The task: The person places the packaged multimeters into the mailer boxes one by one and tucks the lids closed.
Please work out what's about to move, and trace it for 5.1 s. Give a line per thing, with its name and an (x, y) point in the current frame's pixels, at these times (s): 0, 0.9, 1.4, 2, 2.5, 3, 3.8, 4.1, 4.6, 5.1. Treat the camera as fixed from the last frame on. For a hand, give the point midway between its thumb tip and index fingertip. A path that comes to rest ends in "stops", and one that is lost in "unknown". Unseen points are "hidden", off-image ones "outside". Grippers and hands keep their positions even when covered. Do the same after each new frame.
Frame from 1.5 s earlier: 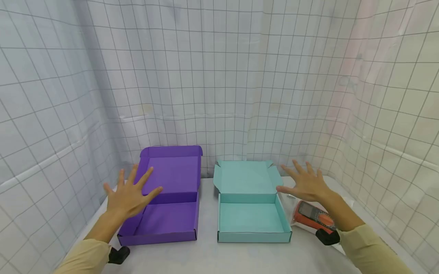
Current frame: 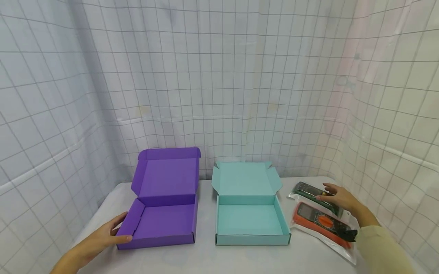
green multimeter in plastic bag: (316, 197) (316, 197) (319, 191) (313, 182) (297, 176) (276, 177) (243, 184) (235, 185) (220, 188) (203, 192)
right hand: (313, 190) (316, 197) (318, 190) (312, 184) (296, 179) (276, 178) (241, 184) (233, 185) (219, 188) (202, 192)

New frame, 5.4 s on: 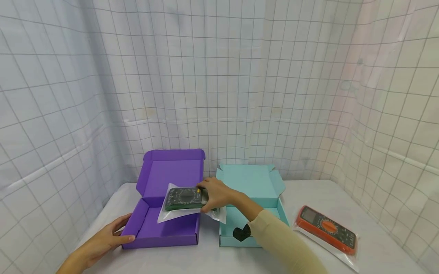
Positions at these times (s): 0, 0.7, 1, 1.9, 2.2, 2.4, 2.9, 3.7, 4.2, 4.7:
green multimeter in plastic bag: (191, 199) (171, 207) (165, 211) (161, 221) stops
left hand: (127, 224) (128, 223) (127, 224) (127, 225) (127, 225) (127, 224) (125, 216) (126, 185) (132, 181) (134, 181)
right hand: (191, 197) (170, 204) (164, 210) (161, 221) (162, 220) (164, 218) (170, 201) (185, 179) (194, 173) (194, 177)

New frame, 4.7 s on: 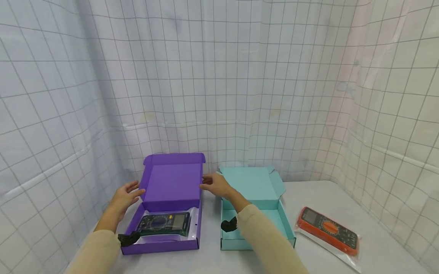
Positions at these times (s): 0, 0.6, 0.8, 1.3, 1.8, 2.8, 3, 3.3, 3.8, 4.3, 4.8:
purple mailer box: (169, 207) (170, 208) (170, 207) (168, 205) (167, 206) (164, 210) (164, 211) (164, 214) (163, 219) (163, 222) (162, 223)
left hand: (134, 185) (138, 186) (137, 186) (136, 189) (134, 193) (133, 199) (133, 199) (132, 204) (116, 195) (116, 195) (118, 201)
right hand: (194, 181) (190, 182) (190, 183) (190, 184) (189, 188) (188, 194) (188, 196) (188, 198) (189, 200) (188, 197) (188, 201)

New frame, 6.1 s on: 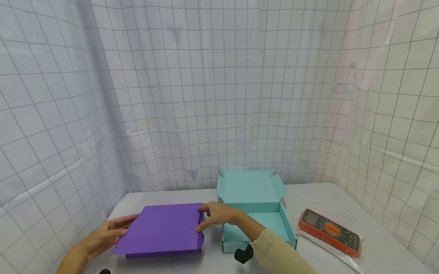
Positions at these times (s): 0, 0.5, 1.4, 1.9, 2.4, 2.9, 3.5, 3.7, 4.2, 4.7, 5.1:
left hand: (126, 222) (127, 224) (129, 226) (129, 227) (123, 236) unknown
right hand: (190, 218) (190, 219) (187, 224) (183, 229) (181, 232) stops

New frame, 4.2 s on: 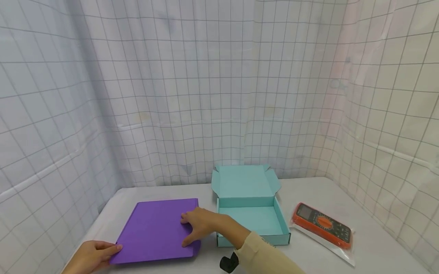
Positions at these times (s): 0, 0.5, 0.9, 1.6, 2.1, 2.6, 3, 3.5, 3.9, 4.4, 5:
left hand: (114, 249) (113, 249) (114, 245) (130, 241) (131, 243) (130, 243) (130, 243) (130, 243) (130, 242) (115, 246) (118, 248)
right hand: (174, 233) (174, 233) (175, 230) (186, 246) (184, 247) (185, 248) (184, 247) (185, 247) (186, 251) (182, 239) (182, 241)

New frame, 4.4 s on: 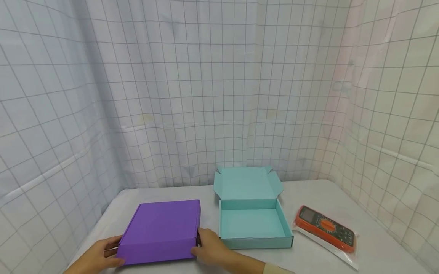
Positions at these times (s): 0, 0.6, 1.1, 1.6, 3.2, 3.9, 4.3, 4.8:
purple mailer box: (163, 231) (162, 229) (163, 226) (162, 226) (153, 216) stops
right hand: (183, 240) (184, 242) (186, 242) (186, 241) (175, 224) (189, 202) (205, 196) (223, 195)

